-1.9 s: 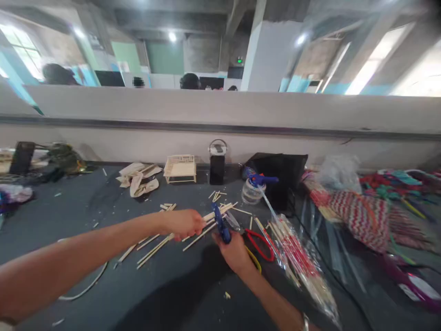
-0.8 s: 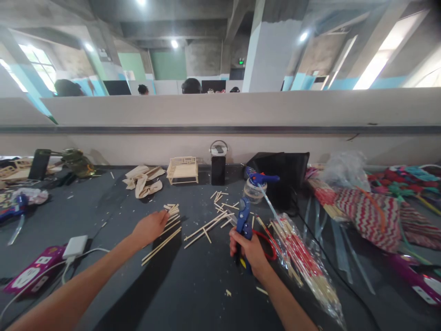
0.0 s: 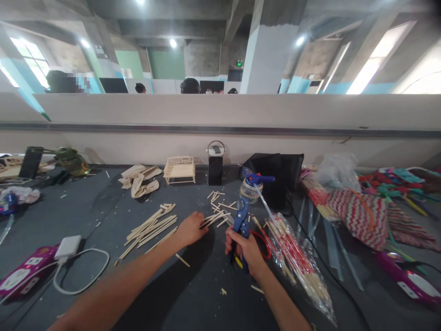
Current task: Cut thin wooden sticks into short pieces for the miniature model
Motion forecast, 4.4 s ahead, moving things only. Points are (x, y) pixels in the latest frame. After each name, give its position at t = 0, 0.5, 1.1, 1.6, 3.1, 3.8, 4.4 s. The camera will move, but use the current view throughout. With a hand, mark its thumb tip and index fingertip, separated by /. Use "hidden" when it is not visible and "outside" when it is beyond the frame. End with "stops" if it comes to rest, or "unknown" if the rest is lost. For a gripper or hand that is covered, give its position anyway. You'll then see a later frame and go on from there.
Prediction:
blue cutting pliers: (240, 230) (250, 217) (244, 213) (226, 216) (249, 269) (229, 235) (227, 228)
bunch of long thin wooden sticks: (210, 221) (187, 201) (192, 209) (204, 223) (198, 214) (179, 202) (186, 205)
left hand: (207, 229)/(204, 227) (189, 209)/(188, 215) (203, 218)/(201, 221) (216, 230)/(213, 236) (206, 207)/(222, 215) (194, 202)/(196, 203) (198, 208)/(192, 217)
right hand: (229, 230)/(229, 233) (256, 231)/(255, 229) (250, 225)/(254, 220) (213, 222)/(212, 221) (224, 232)/(219, 229) (219, 236)/(217, 225) (214, 229)/(213, 221)

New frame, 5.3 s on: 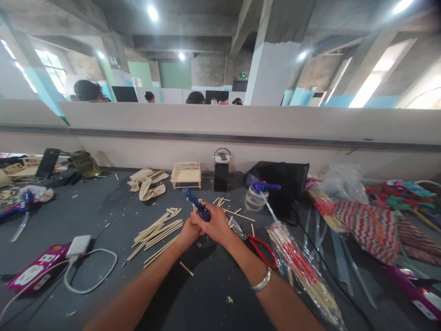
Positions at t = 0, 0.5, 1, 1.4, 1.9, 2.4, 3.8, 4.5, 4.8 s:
blue cutting pliers: (198, 206) (206, 199) (200, 204) (205, 201) (212, 203) (223, 213) (220, 214) (220, 213) (220, 221)
bunch of long thin wooden sticks: (195, 215) (199, 212) (196, 212) (198, 212) (196, 205) (193, 206) (194, 209) (197, 209) (198, 215)
right hand: (194, 213)/(194, 212) (197, 209)/(196, 209) (196, 213)/(195, 212) (198, 210)/(198, 212) (203, 212)/(204, 206) (213, 220)/(212, 216) (214, 222)/(212, 217) (213, 222)/(212, 217) (214, 231)/(213, 224)

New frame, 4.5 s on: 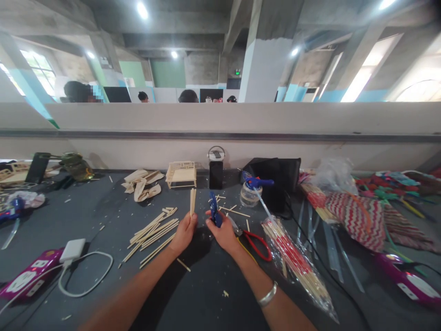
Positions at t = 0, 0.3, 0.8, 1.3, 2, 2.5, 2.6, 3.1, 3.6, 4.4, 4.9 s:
blue cutting pliers: (215, 211) (215, 219) (221, 229) (219, 239) (225, 244) (226, 243) (225, 242) (222, 238) (226, 242) stops
bunch of long thin wooden sticks: (192, 208) (192, 213) (194, 233) (200, 235) (206, 239) (209, 236) (208, 234) (208, 228) stops
left hand: (196, 215)/(196, 225) (195, 219)/(187, 230) (200, 234)/(183, 248) (206, 240)/(185, 249) (215, 244)/(190, 254) (218, 243)/(193, 251) (218, 240)/(193, 248) (216, 224)/(194, 241) unknown
right hand: (208, 220)/(207, 215) (209, 229)/(208, 222) (214, 242)/(214, 239) (218, 254)/(215, 232) (220, 252)/(218, 242) (219, 249)/(218, 246) (217, 248)/(217, 246) (216, 243)/(215, 245) (218, 252)/(221, 254) (222, 243)/(220, 251) (222, 247)/(221, 252)

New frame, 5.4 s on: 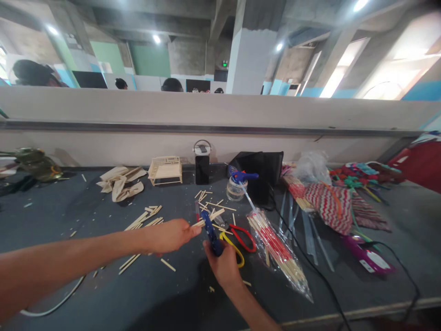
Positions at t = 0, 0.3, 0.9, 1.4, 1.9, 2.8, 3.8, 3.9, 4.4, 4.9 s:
bunch of long thin wooden sticks: (195, 226) (196, 223) (199, 224) (198, 228) (197, 229) (199, 224) (199, 221) (198, 222) (187, 222) (149, 216)
left hand: (205, 227)/(183, 244) (210, 224)/(186, 238) (212, 226)/(188, 238) (208, 228)/(187, 243) (211, 233)/(185, 247) (210, 226)/(189, 241) (204, 222)/(190, 234) (204, 222)/(189, 235) (193, 223)/(175, 235) (153, 225)/(144, 231)
right hand: (207, 241)/(206, 249) (208, 239)/(206, 247) (209, 239)/(206, 246) (209, 240)/(208, 248) (205, 245)/(207, 249) (210, 239)/(208, 246) (206, 238)/(207, 243) (208, 238)/(207, 245) (209, 238)/(207, 246) (207, 258)/(211, 241)

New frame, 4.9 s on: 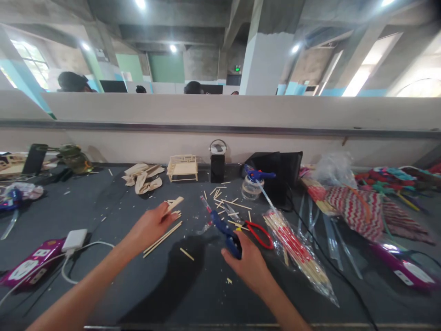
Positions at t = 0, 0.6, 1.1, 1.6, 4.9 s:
blue cutting pliers: (226, 234) (222, 252) (204, 233) (186, 227) (123, 220)
large bundle of wooden sticks: (162, 234) (158, 224) (166, 228) (126, 201) (196, 203)
left hand: (175, 214)/(167, 219) (167, 229)/(155, 216) (162, 241)/(160, 236) (140, 215)/(143, 212) (206, 220)/(202, 207)
right hand: (225, 250)/(228, 235) (229, 268)/(231, 240) (211, 248)/(214, 224) (191, 242)/(196, 220) (183, 206)/(186, 211)

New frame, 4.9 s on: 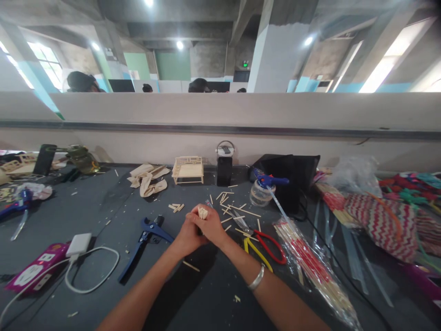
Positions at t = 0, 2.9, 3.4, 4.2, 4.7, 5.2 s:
left hand: (212, 229)/(208, 214) (204, 205)/(207, 207) unknown
right hand: (189, 214)/(192, 219) (182, 213)/(184, 207) (182, 212)/(184, 210) (201, 204)/(197, 195) (201, 204)/(196, 205) (202, 208)/(197, 207)

